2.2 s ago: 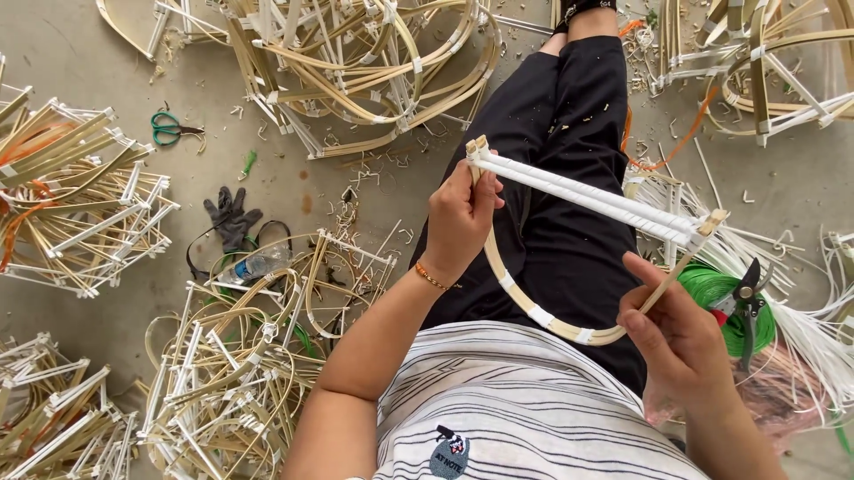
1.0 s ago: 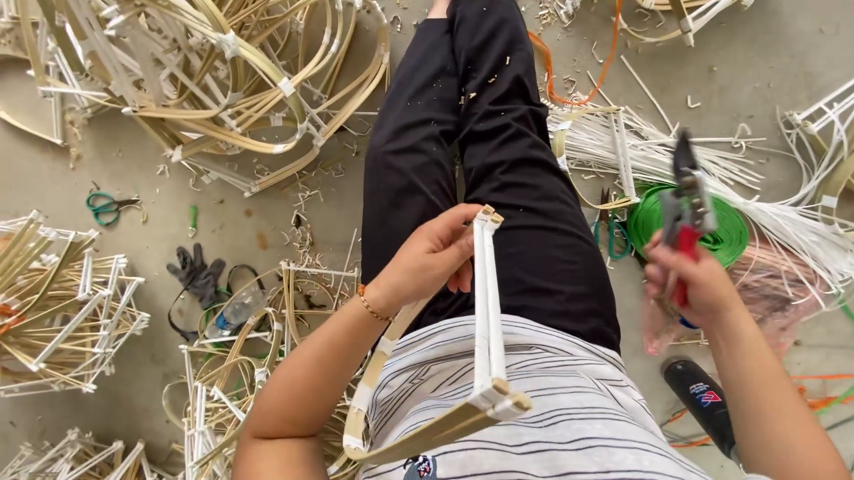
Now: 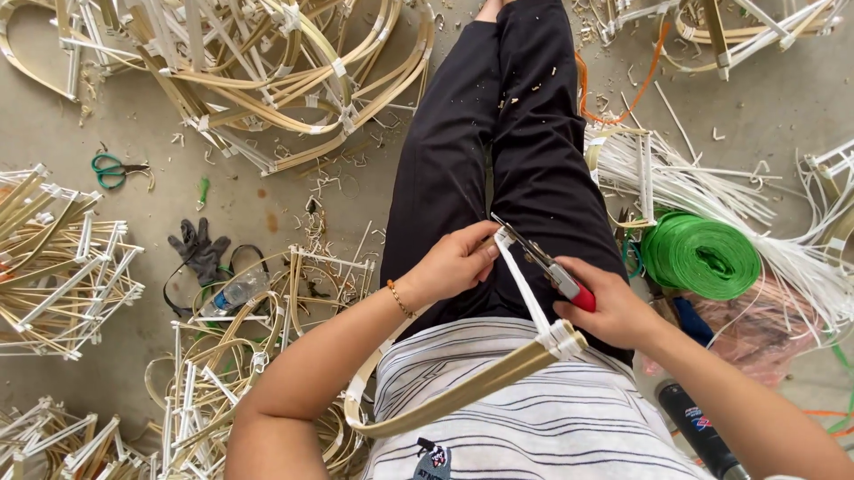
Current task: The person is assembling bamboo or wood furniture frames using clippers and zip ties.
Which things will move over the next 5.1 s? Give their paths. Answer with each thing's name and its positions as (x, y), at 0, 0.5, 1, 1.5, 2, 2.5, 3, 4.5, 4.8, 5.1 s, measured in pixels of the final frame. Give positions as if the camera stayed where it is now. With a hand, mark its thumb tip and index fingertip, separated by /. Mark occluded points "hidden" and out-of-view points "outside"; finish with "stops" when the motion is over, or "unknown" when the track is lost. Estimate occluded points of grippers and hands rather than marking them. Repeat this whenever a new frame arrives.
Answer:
red-handled pruning shears: (558, 276) (597, 202) (532, 184) (573, 256) (763, 258) (740, 254) stops
U-shaped bamboo frame with white crossbar: (467, 340) (443, 226) (487, 280) (369, 245) outside stops
U-shaped bamboo frame with white crossbar: (621, 180) (621, 180) (621, 180) (621, 180) (621, 180) (638, 161) (716, 186) hidden hidden hidden
left hand: (499, 248)/(510, 241) (412, 150)/(411, 125) (496, 208)/(501, 203) (384, 138)/(422, 143) (383, 143)/(363, 107) (460, 194)/(456, 160) (516, 196)/(508, 163) (453, 186)/(422, 139) (485, 169)/(468, 131) (486, 162)/(470, 126)
right hand: (556, 311)/(548, 262) (557, 244)/(557, 205) (520, 230)/(511, 209) (599, 272)/(595, 233) (720, 284)/(731, 281) (620, 206)/(612, 209) (672, 246)/(695, 208) (645, 63)/(665, 38) outside outside

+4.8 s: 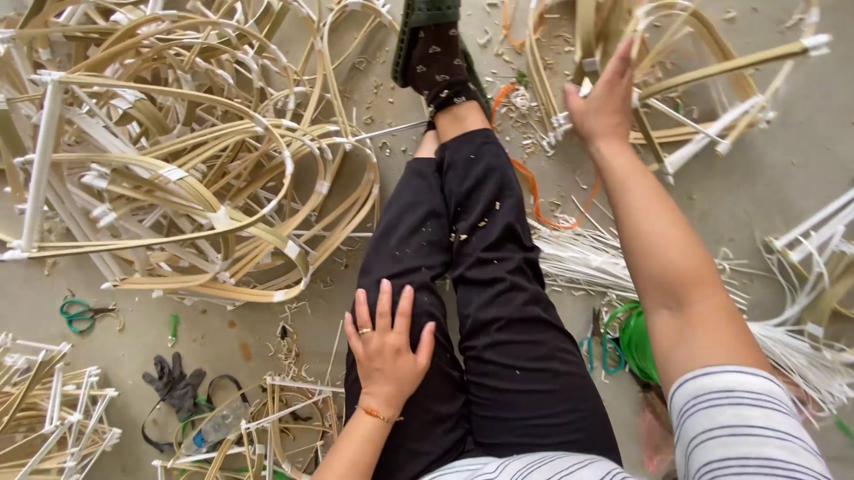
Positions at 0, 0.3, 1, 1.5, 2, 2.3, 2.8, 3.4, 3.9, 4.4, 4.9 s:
red-handled pruning shears: (693, 467) (693, 467) (693, 467) (693, 467) (693, 467) (693, 467) (693, 467) (693, 467) (696, 355) (703, 365) (557, 455)
U-shaped bamboo frame with white crossbar: (600, 33) (584, 39) (666, 276) (479, 386) (590, 394) (585, 413) (546, 446) (457, 394) (345, 400) outside outside
left hand: (429, 323)/(406, 287) (429, 318)/(408, 283) (469, 340)/(447, 305) (454, 365)/(474, 334) (445, 453)/(430, 408) outside/(464, 477) outside/(452, 465) (367, 348)/(375, 341) (345, 319)/(364, 318) (437, 378)/(456, 373) (450, 408)/(471, 389)
right hand: (569, 84)/(638, 31) (564, 101)/(583, 63) (812, 398)/(756, 400) outside (574, 411)/(580, 364) (608, 375)/(599, 362) (633, 385)/(613, 363) (581, 462)/(584, 410) (660, 353)/(720, 342) (695, 382)/(709, 378) outside/(543, 414)

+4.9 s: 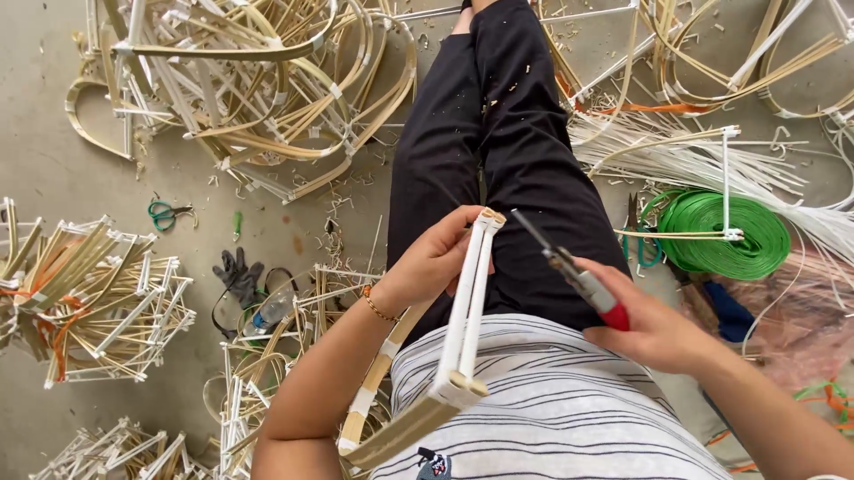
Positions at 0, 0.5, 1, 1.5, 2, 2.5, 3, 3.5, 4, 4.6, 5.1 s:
red-handled pruning shears: (587, 284) (565, 289) (553, 274) (800, 219) (768, 224) (795, 231) stops
U-shaped bamboo frame with white crossbar: (420, 347) (452, 374) (457, 356) (194, 131) (239, 3) (239, 3) hidden hidden hidden hidden hidden
U-shaped bamboo frame with white crossbar: (660, 184) (660, 184) (660, 184) (660, 184) (660, 184) (638, 125) (526, 224) (613, 170) (699, 257) (595, 237) (575, 254)
left hand: (478, 234)/(498, 220) (493, 256)/(508, 248) (490, 249)/(504, 245) (297, 174)/(307, 159) (391, 200)/(390, 184) (466, 206)/(461, 178) (477, 183)/(487, 154) (496, 207)/(495, 179) (551, 309)/(544, 265) (494, 250)/(490, 213) (479, 190)/(478, 164)
right hand: (586, 337)/(575, 261) (576, 338)/(555, 259) (560, 303)/(551, 261) (753, 239)/(784, 216) (711, 242)/(718, 253) (661, 199)/(658, 202) (614, 320)/(617, 279) (723, 203)/(678, 175) (778, 244)/(725, 188) (764, 215)/(710, 225) (705, 281)/(680, 264)

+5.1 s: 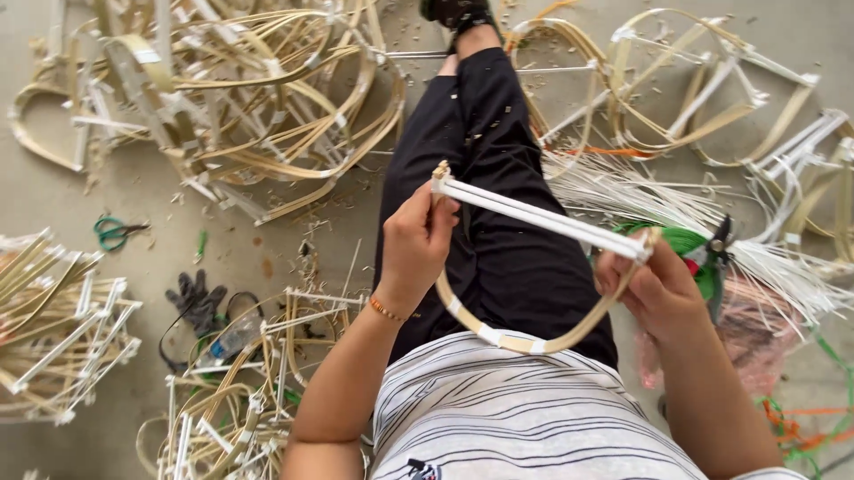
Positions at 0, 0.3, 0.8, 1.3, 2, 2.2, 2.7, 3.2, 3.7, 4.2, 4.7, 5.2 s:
red-handled pruning shears: (714, 256) (714, 256) (714, 256) (714, 256) (714, 256) (701, 237) (653, 233) (547, 280) (534, 276) (587, 227) (683, 241) (662, 224)
U-shaped bamboo frame with white crossbar: (534, 260) (525, 268) (521, 250) (507, 241) (416, 273) (401, 270) (402, 296) (422, 358) (438, 354) (385, 276) hidden hidden
left hand: (447, 199)/(446, 176) (436, 195)/(443, 182) (461, 256)/(462, 218) (463, 236)/(461, 192) (436, 174)/(445, 172) (429, 186)/(440, 197) (454, 202)/(475, 193) (466, 237)/(481, 232) (467, 245)/(481, 237) (374, 172)/(410, 178) (306, 153)/(244, 114) (428, 175)/(414, 140)
right hand: (645, 278)/(623, 265) (616, 302)/(606, 288) (582, 239)/(567, 213) (566, 232)/(550, 211) (645, 249)/(718, 236) (651, 266)/(714, 267) (611, 285)/(609, 262) (548, 338)/(532, 257) (540, 325)/(528, 256) (574, 276)/(573, 238) (671, 269)/(700, 251) (650, 257)/(683, 225)

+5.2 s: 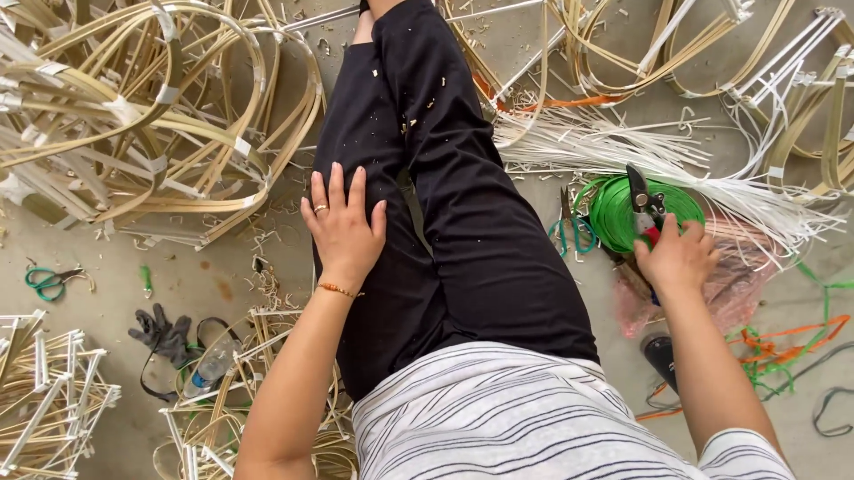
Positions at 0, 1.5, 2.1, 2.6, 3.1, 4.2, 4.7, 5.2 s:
red-handled pruning shears: (646, 213) hidden hidden (605, 330) (605, 330) (641, 225) (646, 231) (553, 304)
U-shaped bamboo frame with white crossbar: (504, 64) (480, 263) (488, 218) (470, 247) (464, 287) (307, 358) (368, 377) (416, 439)
left hand: (382, 205)/(359, 169) (379, 220)/(382, 200) (385, 290)/(378, 256) (381, 327)/(366, 297) (354, 304)/(322, 266) (320, 274)/(332, 250) (403, 287)/(420, 280) (425, 322)/(447, 299)
right hand: (635, 246)/(669, 208) (559, 251)/(560, 201) (561, 251)/(569, 214) (548, 215)/(508, 214) (553, 261)/(511, 262) (612, 246)/(657, 213) (621, 265)/(617, 253) (562, 380)/(516, 305)

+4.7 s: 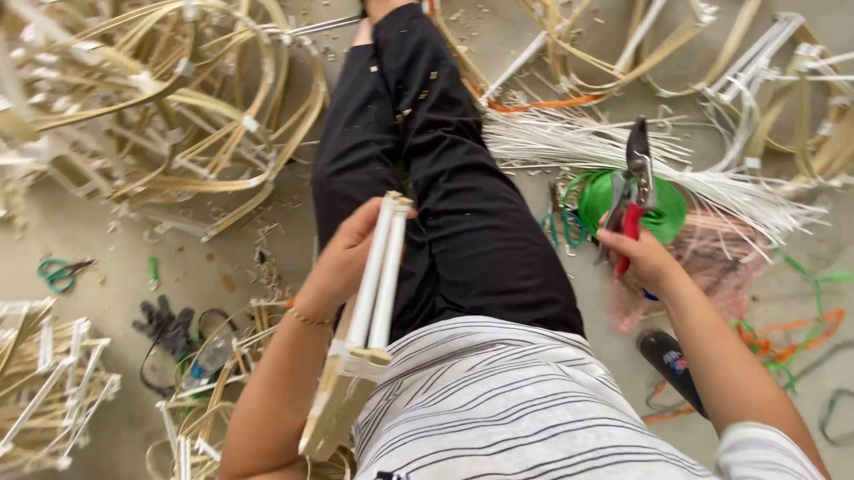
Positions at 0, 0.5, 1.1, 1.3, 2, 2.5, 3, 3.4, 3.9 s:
red-handled pruning shears: (632, 197) (541, 243) (512, 264) (507, 266) (491, 197) (443, 184) (504, 259) (509, 266) (507, 234)
U-shaped bamboo frame with white crossbar: (360, 320) (405, 379) (417, 381) (403, 371) (390, 282) (396, 310) (384, 355) (398, 360) (387, 348)
left hand: (395, 223)/(412, 217) (416, 246)/(437, 227) (423, 245)/(435, 244) (422, 243)/(441, 242) (341, 193)/(345, 173) (415, 239)/(420, 218) (406, 241)/(420, 231) (422, 244)/(433, 227) (421, 235)/(434, 223)
right hand: (610, 229)/(606, 221) (552, 314)/(506, 248) (519, 312)/(493, 243) (517, 320)/(493, 251) (493, 258)/(482, 219) (443, 248)/(432, 203) (515, 319)/(492, 246) (520, 315)/(498, 247) (509, 271)/(508, 251)

